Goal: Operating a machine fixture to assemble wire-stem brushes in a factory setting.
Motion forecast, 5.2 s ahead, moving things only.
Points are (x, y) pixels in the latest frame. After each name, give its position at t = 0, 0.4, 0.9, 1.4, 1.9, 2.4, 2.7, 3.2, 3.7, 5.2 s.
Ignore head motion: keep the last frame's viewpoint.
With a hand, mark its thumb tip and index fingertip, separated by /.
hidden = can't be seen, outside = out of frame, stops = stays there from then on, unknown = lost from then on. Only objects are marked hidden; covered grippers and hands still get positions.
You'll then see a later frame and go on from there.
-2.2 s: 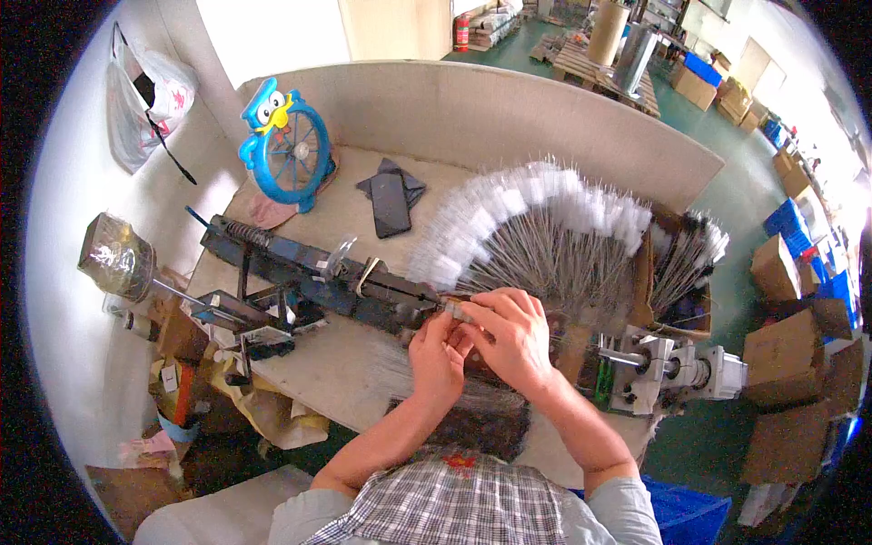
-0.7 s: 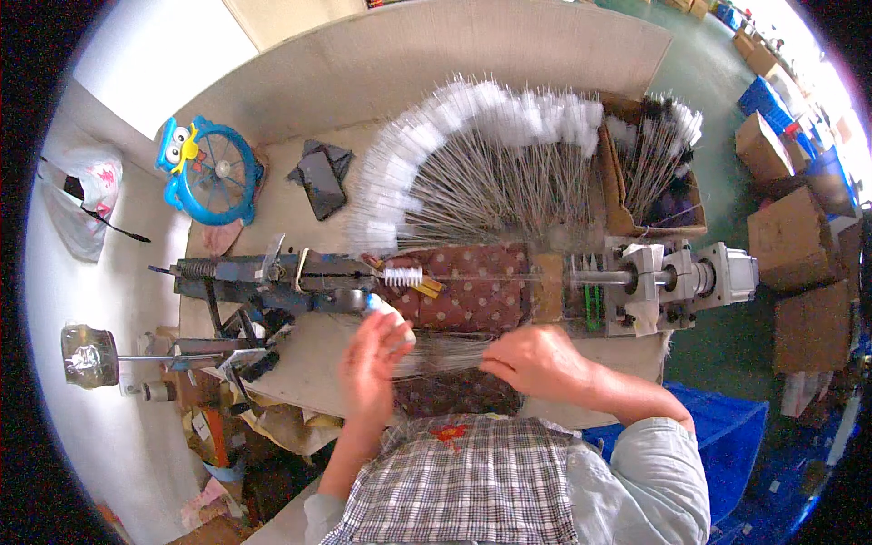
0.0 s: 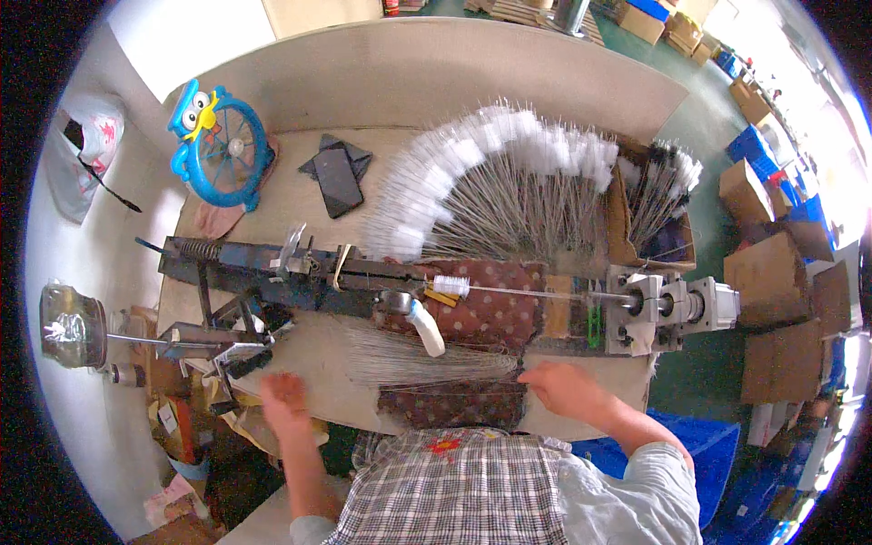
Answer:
white clamp lever handle: (425, 327) (412, 311) (383, 324) (383, 324) (383, 324) (414, 326) (414, 330) (406, 326) stops
small yellow bristle clip: (440, 296) (440, 296) (440, 296) (440, 296) (440, 296) (440, 296) (440, 296) (445, 312) (450, 329) (514, 293)
wire-stem brush with white bristles: (452, 286) (452, 286) (452, 286) (451, 250) hidden hidden hidden hidden hidden hidden
wire-stem brush with white bristles: (456, 386) (493, 383) (569, 203) (508, 212) (534, 291) (507, 289) (480, 287) stops
left hand: (266, 377)/(274, 374) (452, 312)/(462, 327) (522, 365)/(521, 367) (520, 264)/(519, 262) (434, 324)/(444, 333) (417, 320)/(401, 338) (418, 313)/(418, 313) (339, 320)/(341, 321) (271, 338)/(278, 340) (490, 302)/(498, 301)
right hand: (535, 388)/(526, 381) (523, 388)/(519, 378) (623, 278)/(622, 271) (577, 268)/(578, 266) (432, 287)/(438, 282) (411, 288)/(417, 285) (462, 314)/(456, 304) (453, 319)/(445, 312) (465, 328)/(464, 320) (527, 296)/(520, 286)

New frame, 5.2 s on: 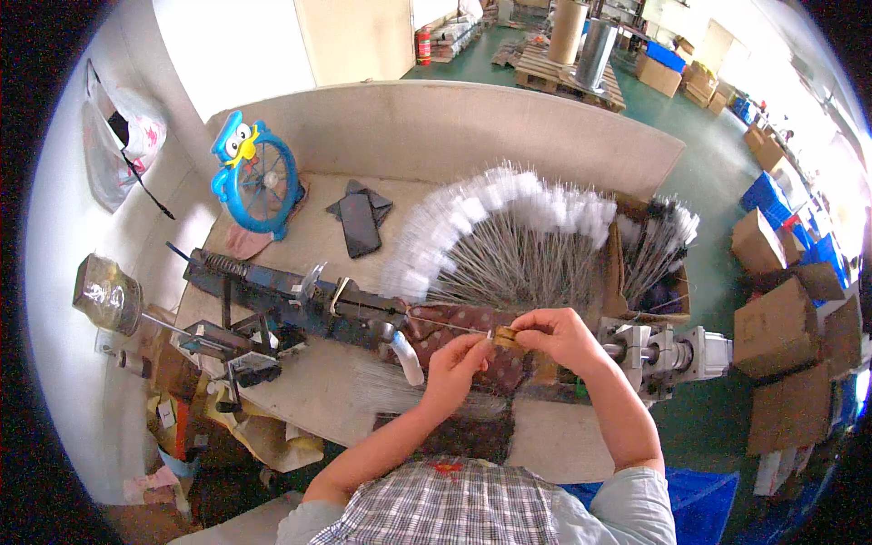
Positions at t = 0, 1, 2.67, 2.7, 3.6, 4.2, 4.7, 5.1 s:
white clamp lever handle: (406, 357) hidden hidden hidden (394, 342) (422, 362) (422, 354) (361, 347)
small yellow bristle clip: (505, 337) (444, 324) hidden hidden (437, 333) stops
wire-stem brush with white bristles: (477, 331) (426, 319) (417, 323) (418, 322) (443, 326) stops
wire-stem brush with white bristles: hidden hidden hidden hidden hidden (479, 388) (480, 385) (497, 343)
left hand: (485, 344)/(492, 344) (405, 318)/(437, 323) (427, 329)/(432, 326) (426, 329)/(432, 326) (394, 351)/(412, 339) (209, 389)/(222, 387) (441, 355)/(437, 356) (394, 385)/(423, 408)
right hand: (517, 340)/(512, 331) (442, 321)/(446, 312) (446, 340)/(442, 321) (444, 339)/(439, 321) (488, 361)/(487, 351) (519, 398)/(516, 386) (523, 405)/(513, 390) (564, 386)/(554, 372)

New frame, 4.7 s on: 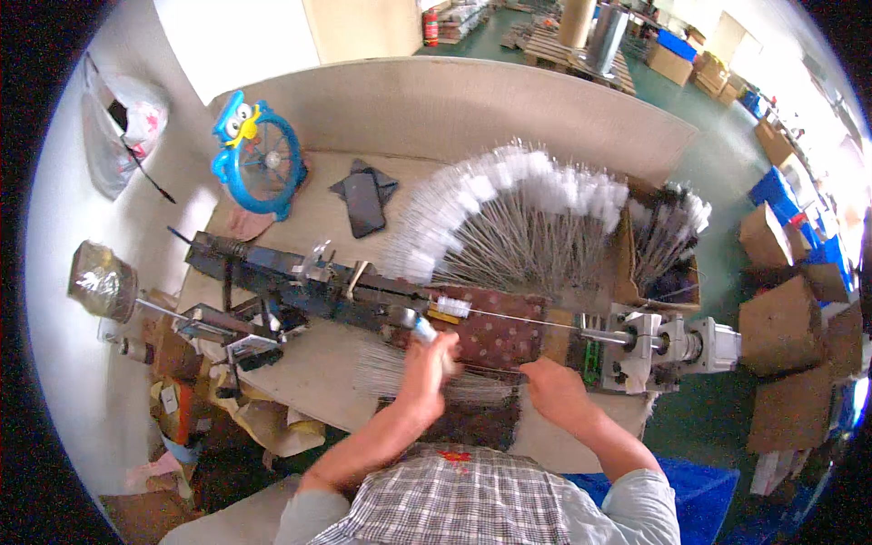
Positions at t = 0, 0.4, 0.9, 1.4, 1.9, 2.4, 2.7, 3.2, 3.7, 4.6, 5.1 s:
white clamp lever handle: (431, 337) (368, 328) (368, 328) (368, 328) (427, 341) (415, 329) (413, 336) stops
small yellow bristle clip: (443, 316) (443, 316) (443, 316) (443, 316) (443, 316) (443, 316) (444, 325) (446, 341) (485, 313) (447, 308) (441, 304)
wire-stem brush with white bristles: (488, 369) (507, 327) (532, 265) (472, 321) (523, 320) (496, 315) (496, 315) (496, 315) (496, 315) (430, 302) (435, 304)
left hand: (450, 338)/(446, 338) (402, 368)/(432, 392) (539, 326)/(539, 320) (448, 355)/(450, 340) (411, 320)/(419, 336) (426, 330)/(428, 334) (416, 344)/(402, 337) (286, 337)/(297, 341) (452, 325)/(463, 330) (428, 304)/(444, 318) (426, 309)/(434, 309)
right hand: (531, 391)/(522, 375) (574, 373)/(565, 359) (597, 309)/(593, 302) (504, 326)/(503, 321) (429, 302)/(435, 302) (473, 350)/(467, 339) (457, 334)/(448, 325) (467, 341)/(452, 329) (501, 314)/(502, 302) (450, 299)/(452, 295) (447, 313)/(447, 292)

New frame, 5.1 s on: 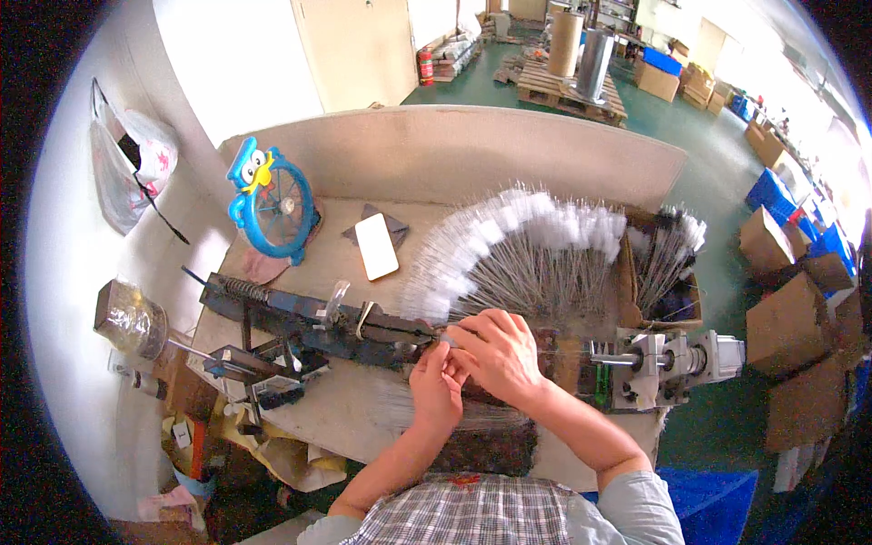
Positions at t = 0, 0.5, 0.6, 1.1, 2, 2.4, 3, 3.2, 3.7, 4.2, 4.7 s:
white clamp lever handle: (433, 373) (433, 373) (433, 373) (433, 373) (433, 373) (433, 373) (433, 373) (433, 373) (433, 373) (391, 366) (379, 362)
wire-stem brush with white bristles: (448, 341) (446, 339) (445, 340) (447, 341) (443, 337) (450, 346) (476, 349) stops
wire-stem brush with white bristles: hidden hidden hidden hidden hidden hidden hidden hidden (496, 396) (488, 398) (529, 398)
left hand: (439, 345)/(447, 345) (446, 346)/(447, 340) (447, 347)/(450, 340) (456, 346)/(449, 347) (450, 346)/(452, 341) (408, 347)/(446, 338) (347, 388)/(355, 382) (240, 415)/(252, 415) (315, 405)/(326, 402) (378, 349)/(408, 359) (492, 397)/(503, 402)
right hand: (460, 349)/(459, 329) (471, 354)/(464, 336) (469, 355)/(462, 336) (474, 352)/(474, 335) (467, 351)/(465, 334) (491, 362)/(491, 351) (510, 410)/(505, 402) (506, 405)/(503, 400) (534, 400)/(537, 396) (538, 412)/(533, 401) (564, 406)/(551, 394)

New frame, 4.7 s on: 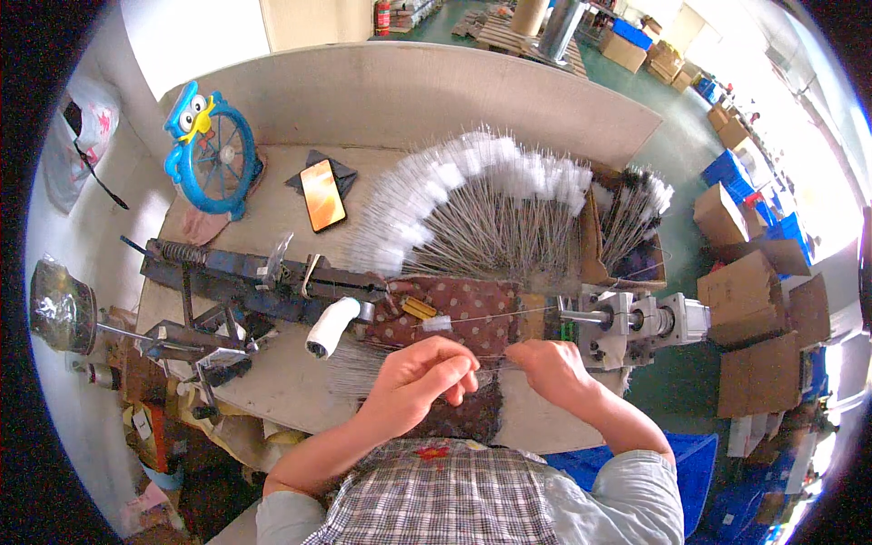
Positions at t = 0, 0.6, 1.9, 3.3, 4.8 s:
white clamp lever handle: (332, 327) (332, 327) (332, 327) (380, 335) (386, 336)
small yellow bristle clip: (417, 308) (417, 308) (417, 308) (417, 308) (469, 295)
wire-stem brush with white bristles: (440, 323) (441, 301) hidden hidden hidden
wire-stem brush with white bristles: (490, 358) hidden (443, 307) (434, 300) (434, 300)
left hand: (460, 361)/(472, 366) (535, 307)/(539, 299) (444, 371)/(445, 356) (386, 343)/(369, 332) (378, 345)/(389, 353)
right hand: (529, 367)/(514, 355) (510, 375)/(511, 370) (472, 315)/(473, 306) (426, 265)/(428, 259) (488, 297)/(482, 285)

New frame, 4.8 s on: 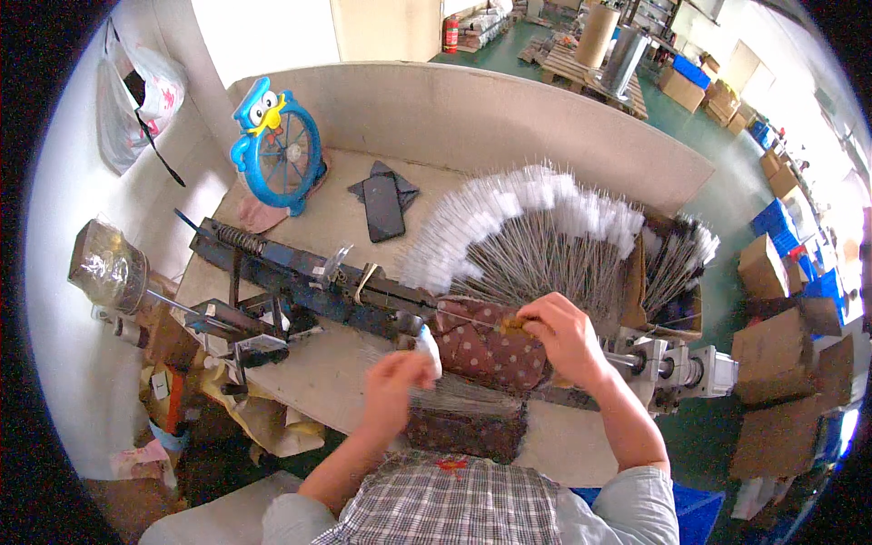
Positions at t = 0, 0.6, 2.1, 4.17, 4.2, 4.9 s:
small yellow bristle clip: (514, 323) (513, 333) (455, 312) stops
wire-stem brush with white bristles: (477, 320) (477, 320) (448, 313) (459, 327) (461, 319) (477, 320)
left hand: (418, 356)/(427, 366) (471, 330)/(479, 334) (449, 320)/(453, 318) (401, 318)/(449, 314) (402, 315)/(450, 311) (232, 364)/(246, 361)
right hand: (531, 327)/(526, 315) (531, 338)/(531, 324) (475, 332)/(472, 313) (498, 345)/(499, 336) (500, 344)/(501, 334) (538, 399)/(538, 392)

